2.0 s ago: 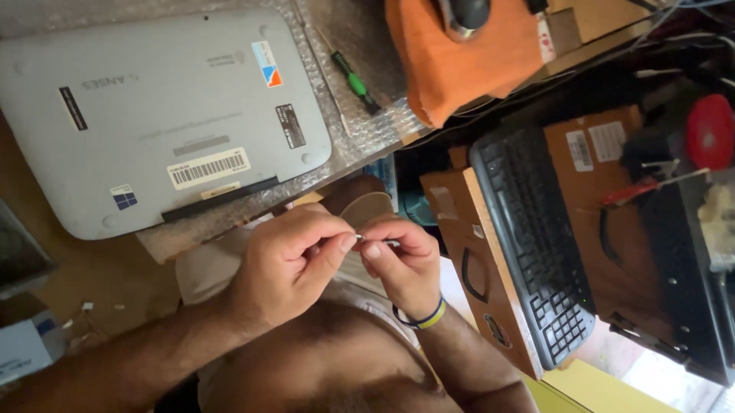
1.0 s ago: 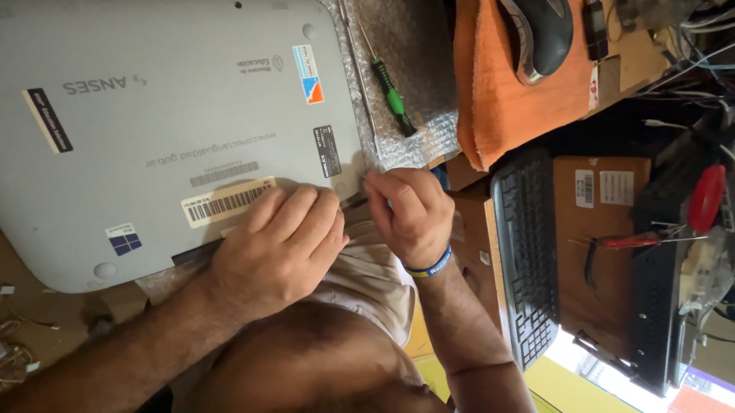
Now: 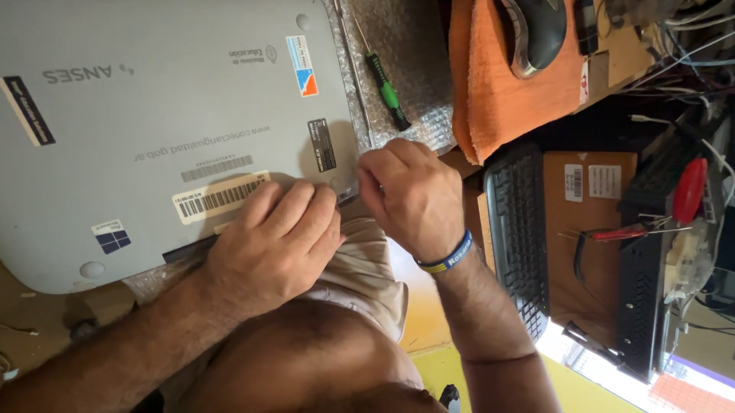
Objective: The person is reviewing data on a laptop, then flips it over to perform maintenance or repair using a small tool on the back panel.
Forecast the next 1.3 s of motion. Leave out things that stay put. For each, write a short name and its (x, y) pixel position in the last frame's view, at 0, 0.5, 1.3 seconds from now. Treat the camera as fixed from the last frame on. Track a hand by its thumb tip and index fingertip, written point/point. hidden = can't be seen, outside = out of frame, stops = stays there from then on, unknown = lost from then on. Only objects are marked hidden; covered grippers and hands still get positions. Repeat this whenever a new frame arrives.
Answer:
left hand: (332, 210)/(327, 211) (346, 224)/(332, 206) (351, 232)/(337, 208)

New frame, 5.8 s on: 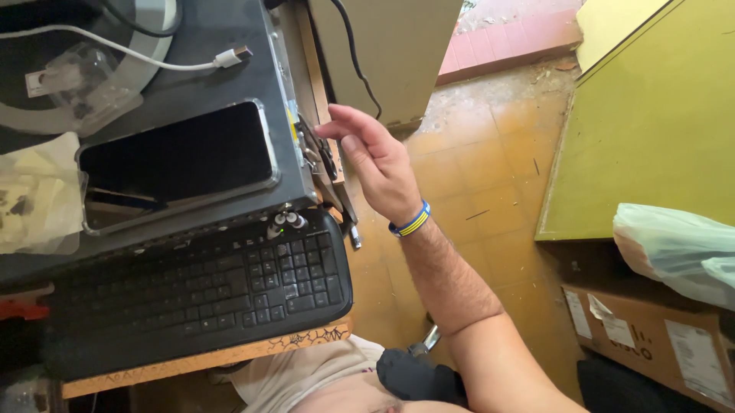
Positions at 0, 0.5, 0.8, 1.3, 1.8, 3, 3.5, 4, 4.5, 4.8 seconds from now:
red-handled screwdriver: (21, 309) (21, 309) (21, 309) outside outside outside outside outside outside outside
clear-handled screwdriver: hidden hidden hidden hidden hidden outside (20, 279) (18, 282) (34, 305) (35, 373)
right hand: (348, 136)/(335, 105) (393, 171)/(384, 157) (310, 283)/(307, 262) (252, 331)/(258, 309) (224, 354)/(238, 328) (225, 352)/(237, 328) (220, 357)/(236, 330) (216, 363)/(230, 334) (208, 370)/(225, 342) outside/(206, 380)

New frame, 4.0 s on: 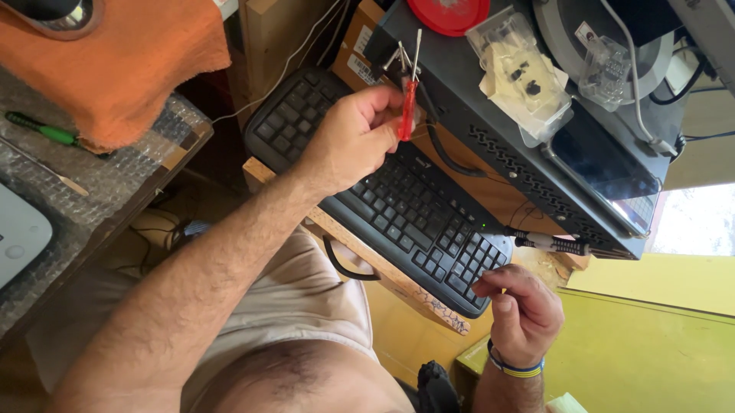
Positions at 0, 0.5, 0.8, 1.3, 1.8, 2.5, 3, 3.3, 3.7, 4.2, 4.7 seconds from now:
clear-handled screwdriver: (401, 92) (393, 117) (353, 161) (218, 305) (74, 246) (36, 232) (12, 236) (4, 236) outside outside (67, 328)
left hand: (409, 122)/(420, 118) (382, 151)/(382, 153) (341, 195)/(336, 201) (220, 318)/(203, 308) outside outside outside outside outside outside (40, 340)/(51, 337)
right hand: (501, 295)/(486, 277) (501, 297)/(483, 280) (484, 320)/(468, 296) (214, 348)/(222, 299) (79, 253)/(82, 235) (42, 235)/(27, 223) (34, 230)/(16, 237) (24, 230)/(9, 237) outside/(1, 226) outside/(2, 271) (78, 334)/(81, 315)

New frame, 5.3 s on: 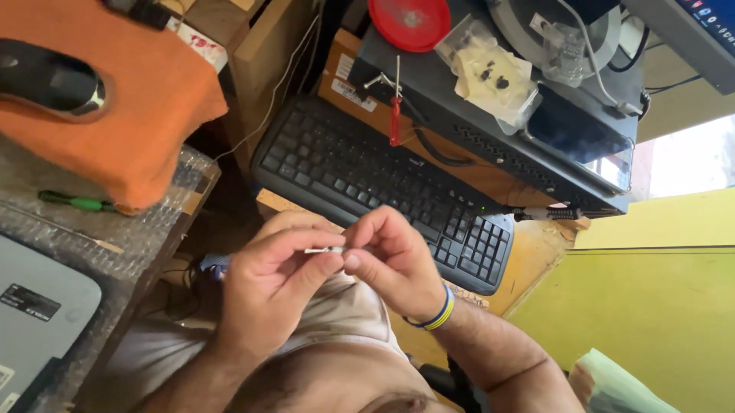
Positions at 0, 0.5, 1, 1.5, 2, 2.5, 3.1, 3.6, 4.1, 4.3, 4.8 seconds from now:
red-handled screwdriver: (396, 107) (396, 107) (392, 101) (387, 103) (387, 115) (408, 154) (419, 175) (412, 188) (374, 237) (280, 284) (116, 280)
clear-handled screwdriver: (331, 250) (349, 133) (359, 120) (357, 129) (355, 138) (370, 113) (375, 102) (373, 104) (359, 112) (353, 116) (353, 116)
left hand: (337, 255)/(337, 243) (381, 128)/(373, 117) (392, 116)/(389, 114) (380, 115)/(386, 121) (375, 136)/(383, 133) (360, 123)/(378, 102) (370, 109)/(365, 100) (371, 111)/(361, 106) (224, 296)/(224, 284) (154, 348)/(133, 354) (14, 344)/(10, 335)
right hand: (346, 261)/(360, 248) (409, 139)/(428, 135) (397, 128)/(405, 124) (396, 125)/(385, 113) (386, 132)/(386, 124) (402, 169)/(403, 166) (414, 191)/(415, 187) (408, 202)/(414, 200) (399, 242)/(384, 238) (301, 281)/(291, 281) (124, 282)/(111, 277)

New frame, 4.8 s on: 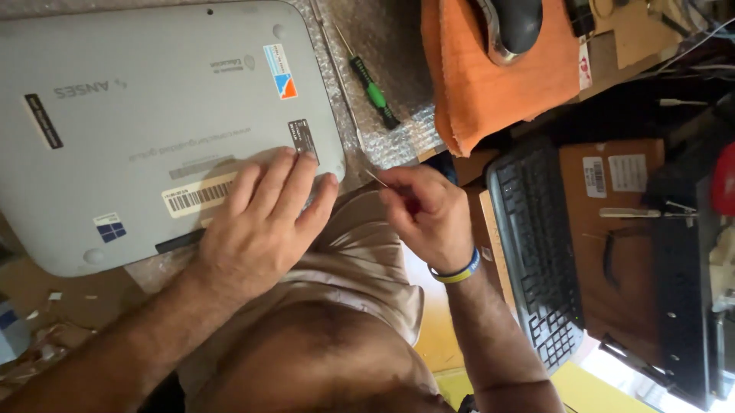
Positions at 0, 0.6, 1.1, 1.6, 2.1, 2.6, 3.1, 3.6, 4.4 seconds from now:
red-handled screwdriver: (393, 189) (361, 182) (340, 175) (355, 168) (337, 169) (357, 166) (347, 169) (357, 165) (347, 164)
left hand: (323, 188)/(329, 180) (317, 187)/(325, 177) (322, 190)/(325, 174) (314, 184)/(323, 171) (320, 187)/(321, 167) (317, 182)/(323, 172) (316, 180)/(321, 173) (319, 179)/(325, 171) (319, 176)/(325, 167)
right hand: (386, 191)/(381, 180) (366, 184)/(355, 171) (349, 180)/(352, 182) (365, 168)/(355, 172) (337, 175)/(348, 185) (357, 167)/(352, 170) (362, 165)/(354, 176) (359, 168)/(351, 166) (351, 162)/(349, 171)

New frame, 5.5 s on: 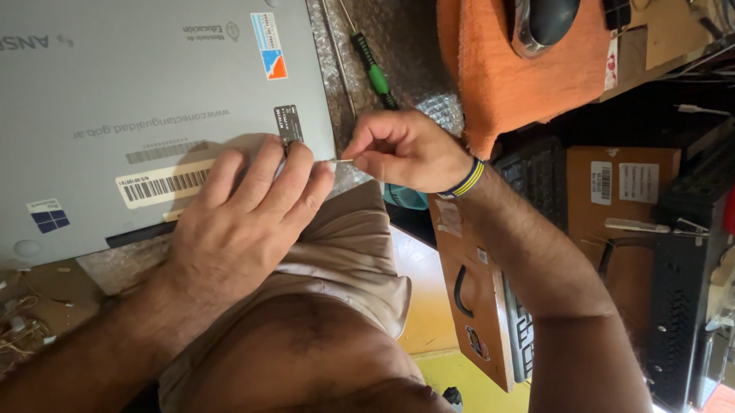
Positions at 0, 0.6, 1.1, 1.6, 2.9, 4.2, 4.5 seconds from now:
red-handled screwdriver: (354, 161) (330, 168) (344, 160) (348, 158) (353, 175) (338, 171) (336, 168)
left hand: (313, 170)/(319, 164) (313, 182)/(315, 170) (315, 176)/(316, 172) (312, 174)/(318, 174) (307, 177)/(314, 171) (299, 180)/(301, 170) (293, 182)/(301, 170)
right hand: (353, 162)/(349, 162) (338, 172)/(345, 184) (347, 160)/(345, 167) (348, 159)/(347, 164) (360, 180)/(354, 169) (346, 164)/(363, 176) (351, 161)/(356, 168)

